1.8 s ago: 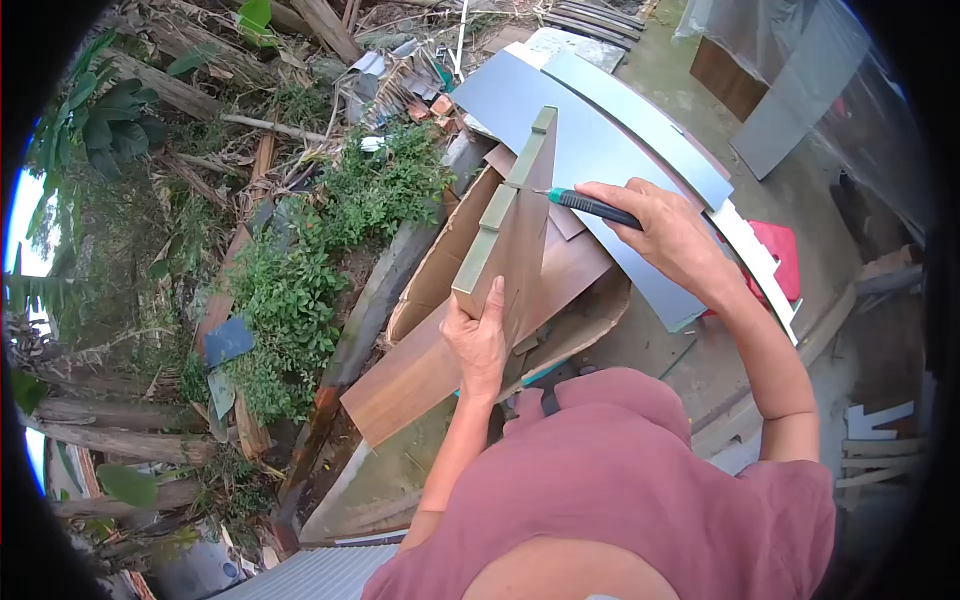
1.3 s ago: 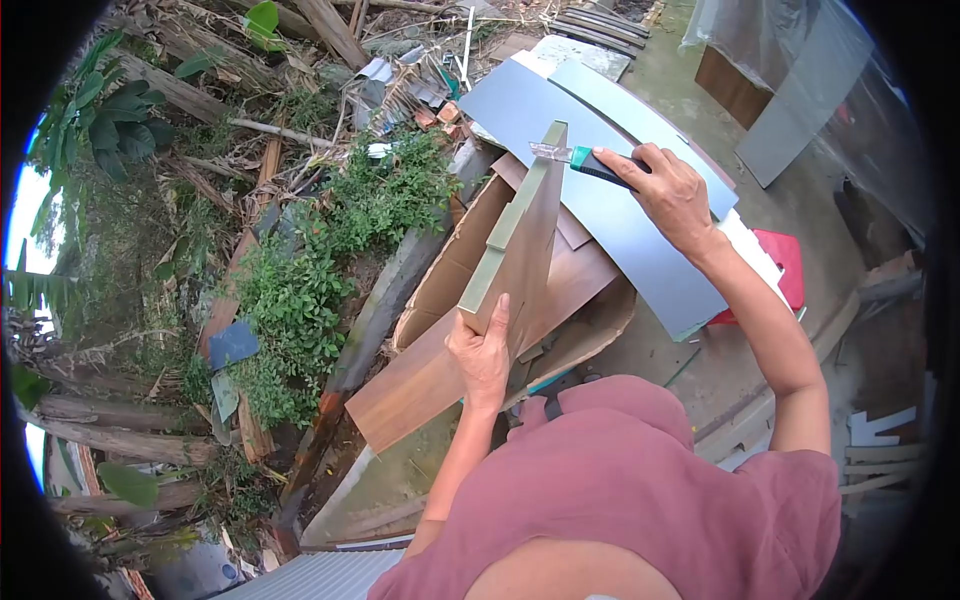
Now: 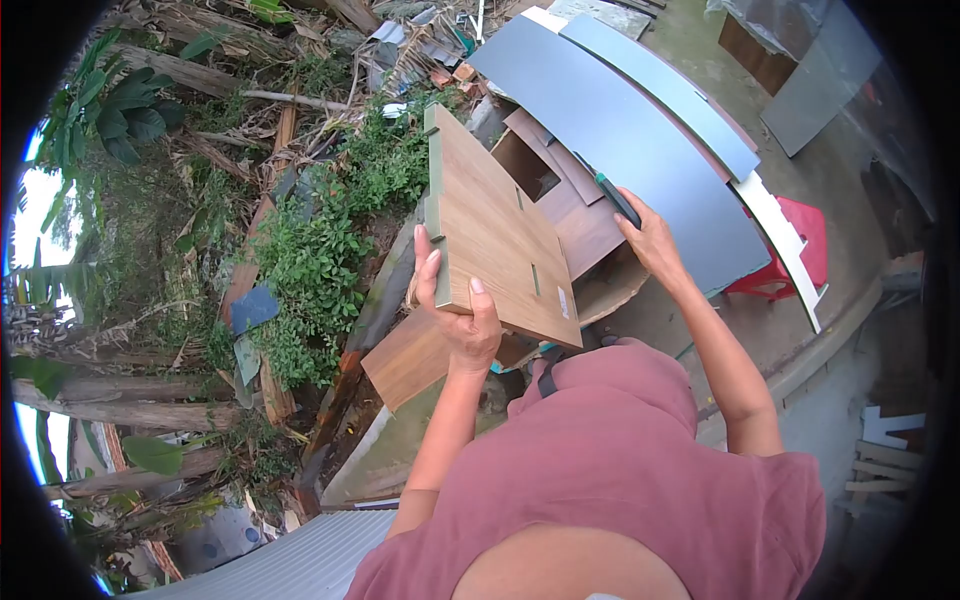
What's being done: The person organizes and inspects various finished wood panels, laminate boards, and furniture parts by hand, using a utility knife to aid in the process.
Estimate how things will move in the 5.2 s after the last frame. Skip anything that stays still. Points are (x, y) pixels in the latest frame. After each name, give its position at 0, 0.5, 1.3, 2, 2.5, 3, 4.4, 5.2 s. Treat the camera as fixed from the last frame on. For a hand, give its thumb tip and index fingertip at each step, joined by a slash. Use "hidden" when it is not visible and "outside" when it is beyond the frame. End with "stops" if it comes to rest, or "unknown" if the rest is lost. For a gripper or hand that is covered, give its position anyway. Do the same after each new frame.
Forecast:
green and black utility knife: (612, 195) (633, 211) (640, 195) (508, 224) (542, 218) (538, 217) (518, 281) (469, 225)
light oak notched panel: (495, 240) (560, 254) (496, 256) (475, 237) (446, 234) (402, 266) (371, 292) (385, 257)
left hand: (477, 280)/(430, 248) (530, 256)/(486, 207) (434, 252)/(412, 242) (441, 235)/(418, 229) (381, 249)/(364, 251) (316, 288)/(308, 284) (293, 319)/(289, 308) (307, 274)/(298, 281)
right hand: (618, 215)/(620, 186) (636, 236)/(640, 209) (643, 219)/(648, 195) (536, 258)/(521, 207) (562, 243)/(549, 212) (538, 230)/(538, 219) (502, 299)/(516, 292) (471, 248)/(481, 227)

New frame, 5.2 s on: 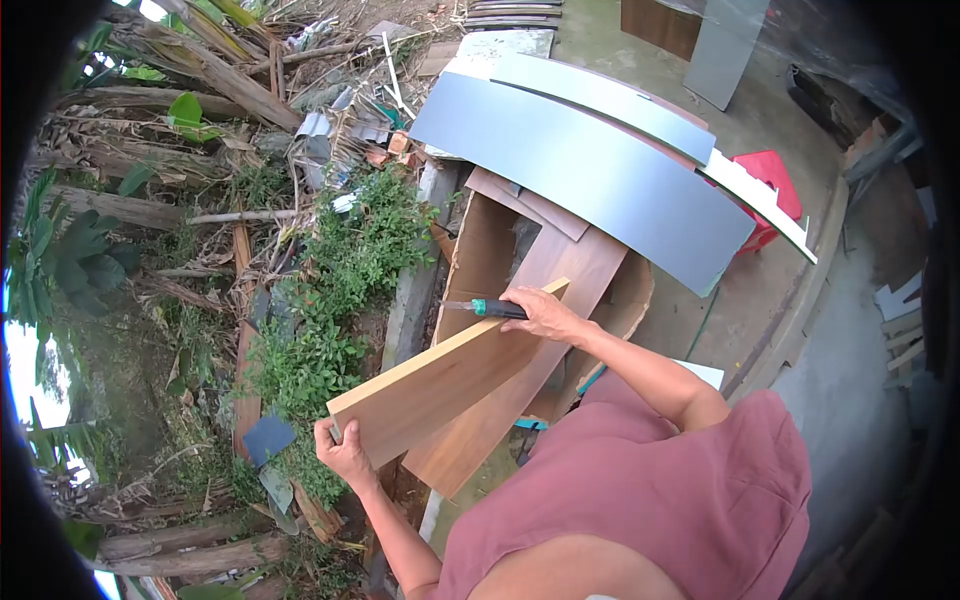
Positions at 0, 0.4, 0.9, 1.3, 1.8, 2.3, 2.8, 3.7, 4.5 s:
green and black utility knife: (492, 307) (659, 123) (658, 77) (662, 74) (650, 81) (581, 184) (602, 207) (644, 203) (624, 214)
light oak notched panel: (442, 378) (599, 109) (617, 80) (587, 103) (573, 130) (534, 222) (534, 222) (557, 227) (558, 258)
large blue-gray laminate panel: (588, 165) (588, 165) (588, 165) (588, 165) (588, 165) (588, 165) (588, 165) (499, 161) (485, 174)
left hand: (353, 416)/(342, 424) (476, 104)/(471, 119) (558, 95)/(523, 88) (604, 160)/(560, 143) (623, 189)/(582, 164) (576, 321)/(542, 317) (547, 380)/(540, 381) (608, 295)/(595, 318) (607, 310)/(601, 324)
right hand: (502, 330)/(504, 306) (661, 151)/(672, 139) (660, 91)/(671, 92) (660, 93)/(667, 95) (647, 96)/(659, 96) (584, 199)/(593, 192) (608, 220)/(612, 207) (639, 216)/(652, 208) (624, 231)/(634, 222)

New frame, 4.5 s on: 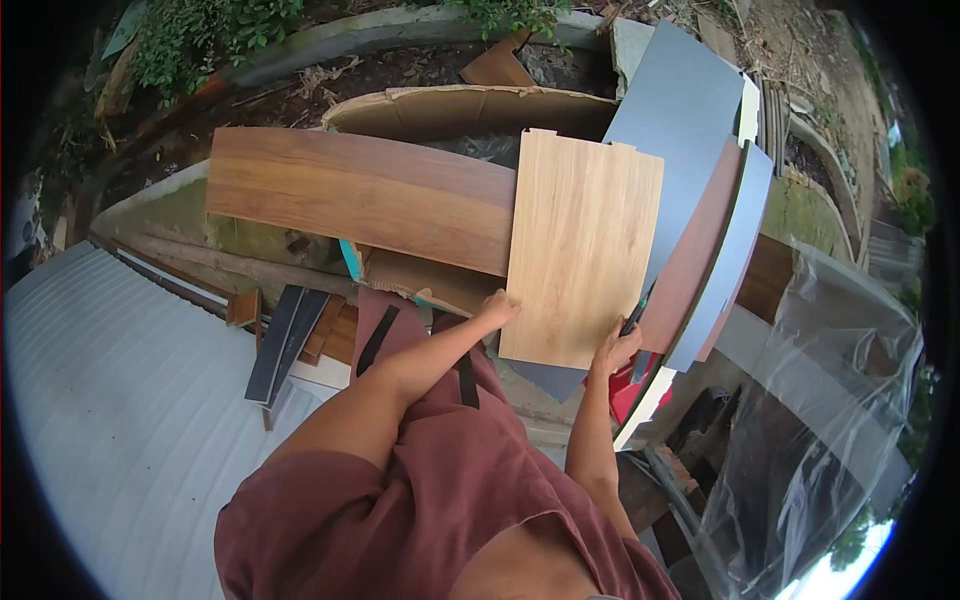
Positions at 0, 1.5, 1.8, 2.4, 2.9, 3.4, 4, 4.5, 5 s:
green and black utility knife: (636, 313) (320, 206) (305, 220) (380, 255) (505, 334) (485, 324) (301, 428) (413, 283) (435, 250)
glossy dark gray board: (274, 342) (276, 348) (275, 346) (237, 326) (132, 342) (268, 210) (292, 220) (285, 233) (288, 228)
left hand: (524, 305)/(502, 296) (254, 390)/(260, 404) (254, 384)/(257, 405) (208, 345)/(210, 351) (94, 457)/(91, 438) (134, 334)/(129, 262) (222, 369)/(202, 307) (243, 362)/(220, 299) (227, 350)/(209, 287)
right hand: (620, 317)/(629, 323) (314, 225)/(336, 220) (299, 239)/(320, 236) (367, 275)/(389, 272) (493, 352)/(505, 341) (469, 340)/(485, 326) (313, 460)/(336, 437) (408, 319)/(426, 280) (432, 272)/(446, 246)

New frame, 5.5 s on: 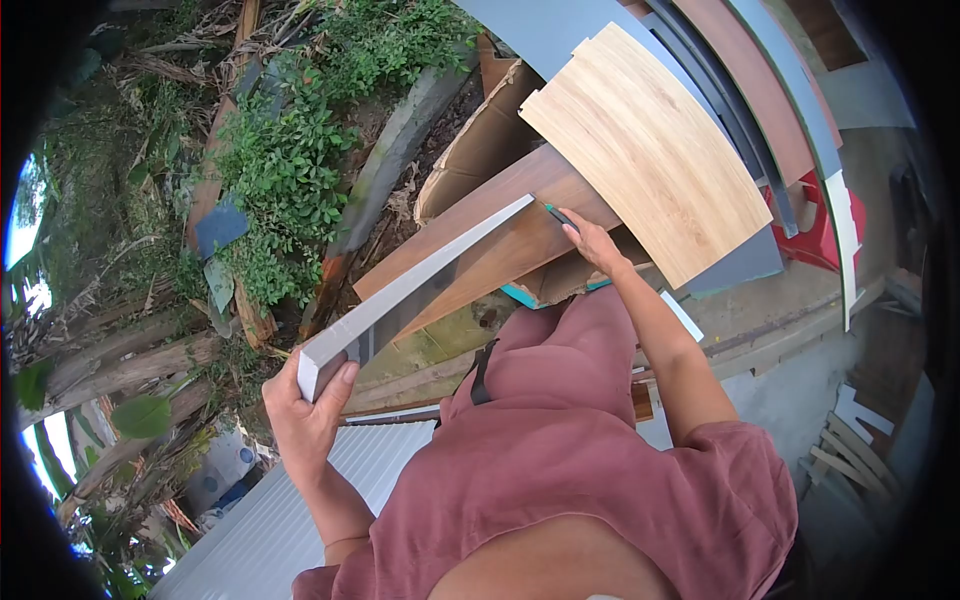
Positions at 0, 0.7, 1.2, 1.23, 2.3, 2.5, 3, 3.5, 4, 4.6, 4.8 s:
green and black utility knife: (558, 216) (550, 212) (530, 230) (531, 230) (440, 308) (490, 264) (525, 240) (403, 332) (328, 421) (299, 299) (294, 302)
glossy dark gray board: (402, 297) (379, 339) (344, 395) (342, 396) (350, 339) (355, 331) (361, 315) (313, 309) (284, 326) stops
left hand: (352, 364)/(329, 340) (329, 399)/(316, 380) (318, 449)/(261, 379) (319, 451)/(262, 381) (304, 385)/(292, 383) (296, 381)/(289, 374) (297, 374)/(284, 370) (299, 313)/(278, 287) (301, 343)/(265, 302) stops
right hand: (567, 226)/(564, 209) (556, 224)/(556, 205) (540, 248)/(538, 224) (541, 249)/(539, 224) (463, 333)/(446, 292) (505, 282)/(495, 253) (537, 254)/(533, 234) (457, 368)/(407, 317) (410, 454)/(313, 441) (374, 329)/(280, 304) (363, 329)/(279, 296)

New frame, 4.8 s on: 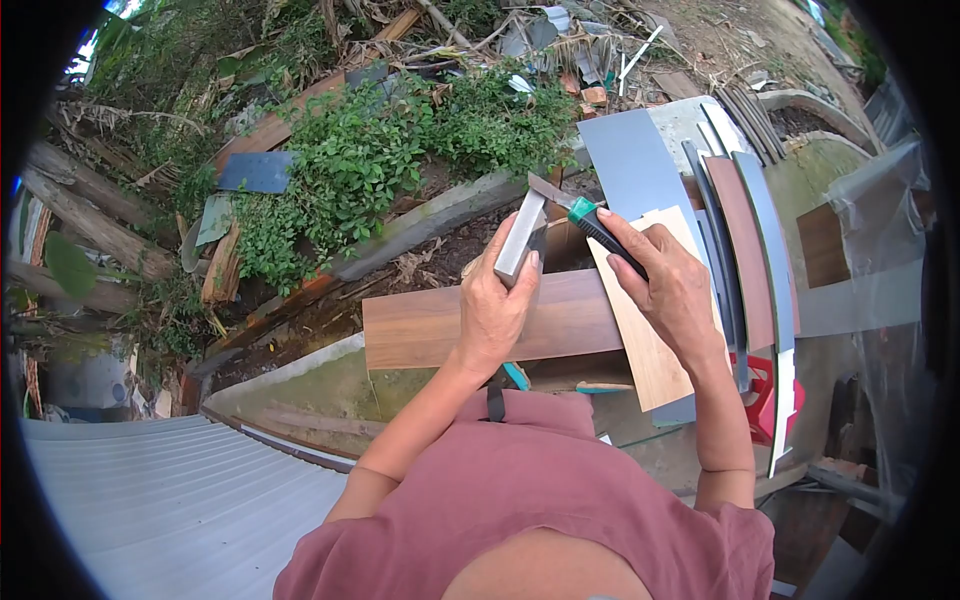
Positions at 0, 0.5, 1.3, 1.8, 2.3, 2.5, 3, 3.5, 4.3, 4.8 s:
green and black utility knife: (593, 223) (625, 242) (604, 306) (508, 300) (565, 309) (576, 313) (555, 330) (584, 306) (591, 296) (736, 296)
glossy dark gray board: (523, 240) (518, 263) (507, 277) (519, 279) (495, 277) (492, 276) (475, 282) (474, 284) (526, 284) (700, 278)
left hand: (535, 259)/(513, 216) (513, 277)/(481, 207) (500, 272)/(447, 227) (469, 251)/(432, 244) (429, 244)/(402, 247) (416, 245)/(393, 252) (389, 243)/(366, 254) (387, 252)/(358, 254) (427, 205)/(411, 213) (684, 248)/(686, 254)
right hand: (617, 262)/(607, 213) (634, 268)/(635, 231) (607, 325)/(609, 305) (521, 347)/(528, 295) (563, 330)/(574, 303) (573, 326)/(583, 307) (561, 327)/(554, 323) (574, 323)/(579, 315) (594, 312)/(604, 296) (732, 304)/(737, 305)

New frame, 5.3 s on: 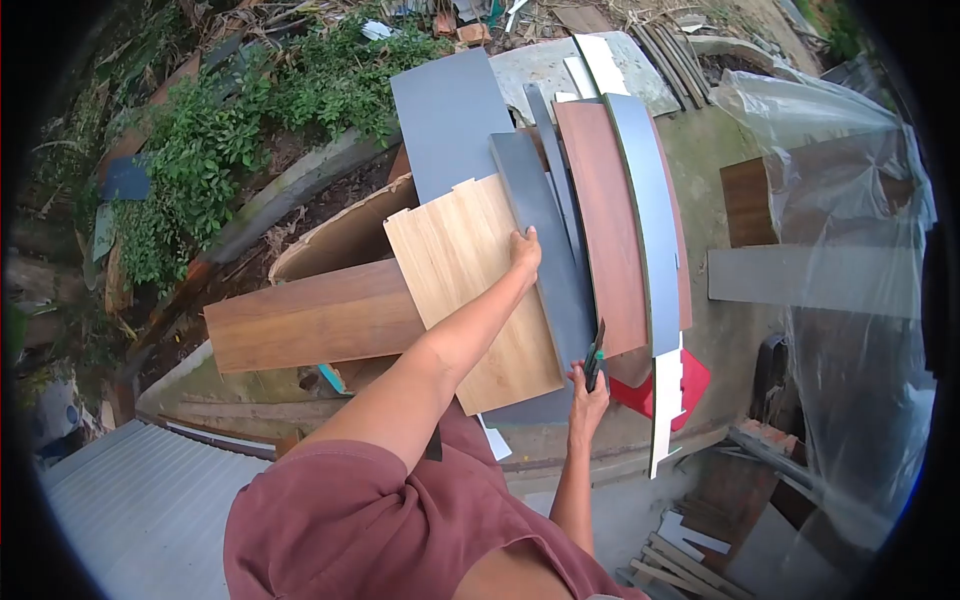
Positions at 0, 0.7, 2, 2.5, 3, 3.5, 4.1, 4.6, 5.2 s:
green and black utility knife: (594, 358) (397, 336) (244, 381) (302, 364) (383, 366) (360, 391) (243, 432) (320, 366) (343, 332)
glossy dark gray board: (546, 247) (527, 259) stops
black marble-pattern board: hidden (282, 487) (261, 468) (193, 509) (132, 478) (166, 489) (185, 466) (199, 449) (202, 422)
left hand: (532, 222)/(530, 233) (328, 353)/(345, 353) (303, 467)/(306, 470) (215, 517)/(220, 517) (127, 511)/(120, 499) (185, 427)/(172, 404) (196, 437)/(183, 419) (197, 442)/(182, 430) (188, 442)/(177, 434)
right hand: (579, 367)/(582, 363) (383, 353)/(400, 338) (241, 396)/(258, 383) (293, 378)/(309, 364) (376, 379)/(385, 374) (361, 419)/(369, 378) (270, 463)/(247, 418) (332, 387)/(324, 355) (351, 346)/(344, 323)

